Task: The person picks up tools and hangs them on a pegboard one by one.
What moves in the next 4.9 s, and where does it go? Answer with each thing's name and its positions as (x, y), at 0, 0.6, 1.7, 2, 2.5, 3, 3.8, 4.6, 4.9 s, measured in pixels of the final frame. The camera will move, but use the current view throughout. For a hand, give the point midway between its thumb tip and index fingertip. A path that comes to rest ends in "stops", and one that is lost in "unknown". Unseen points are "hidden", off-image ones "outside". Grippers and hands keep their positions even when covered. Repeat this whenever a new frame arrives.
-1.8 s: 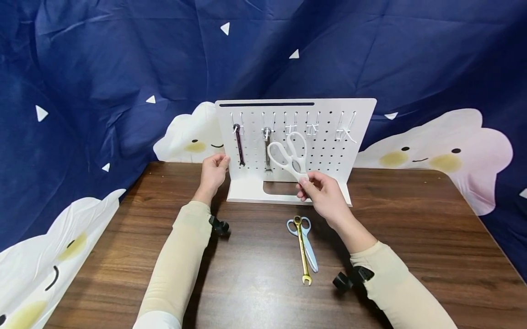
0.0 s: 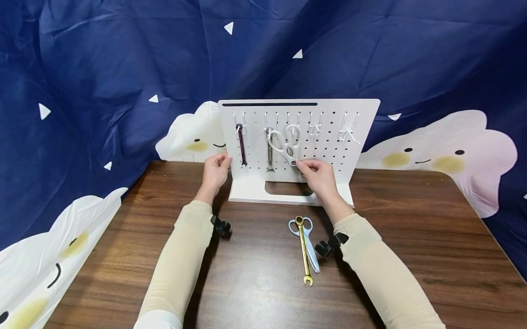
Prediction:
gold wrench: (304, 250) (304, 250) (304, 250) (304, 250) (305, 250) (311, 250) (317, 235) (321, 198) (321, 189)
right hand: (304, 163) (307, 168) (317, 217) (313, 232) (310, 241) (315, 243) (318, 225) (325, 189) (325, 180)

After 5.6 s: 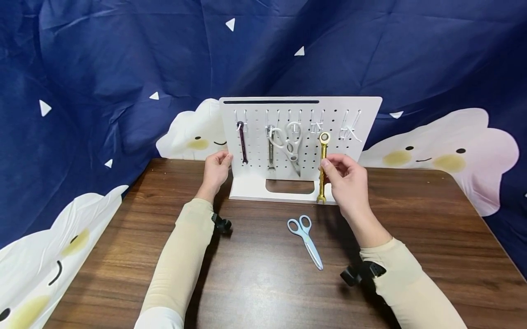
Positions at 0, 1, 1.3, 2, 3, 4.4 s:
gold wrench: (323, 169) (320, 163) (318, 160) (312, 147) stops
right hand: (329, 160) (326, 154) (324, 152) (320, 147) (323, 168) (323, 217)

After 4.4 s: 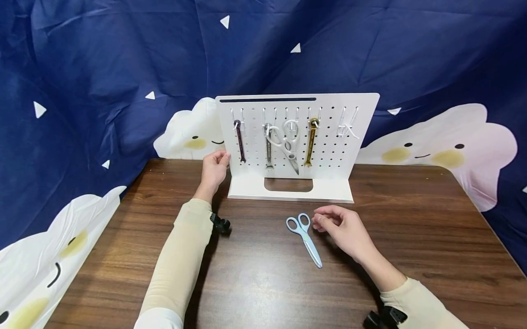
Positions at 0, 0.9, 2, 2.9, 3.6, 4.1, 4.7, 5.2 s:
light blue scissors: (306, 237) (306, 237) (310, 239) (310, 227) (316, 212) (325, 198) (337, 182) (349, 171)
right hand: (321, 215) (318, 238) (323, 253) (323, 237) (330, 223) (338, 211) (350, 196) (360, 185)

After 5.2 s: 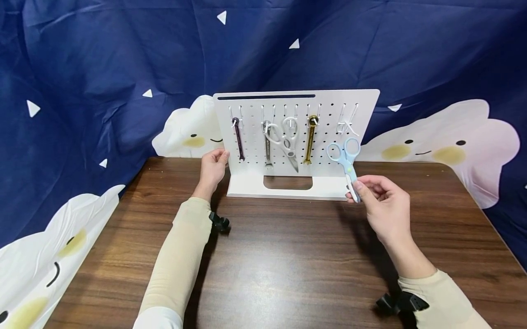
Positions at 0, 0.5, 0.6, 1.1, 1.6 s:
light blue scissors: (348, 169) (353, 163) (352, 163) (346, 153) (341, 146)
right hand: (360, 183) (363, 176) (362, 175) (355, 164) (350, 156)

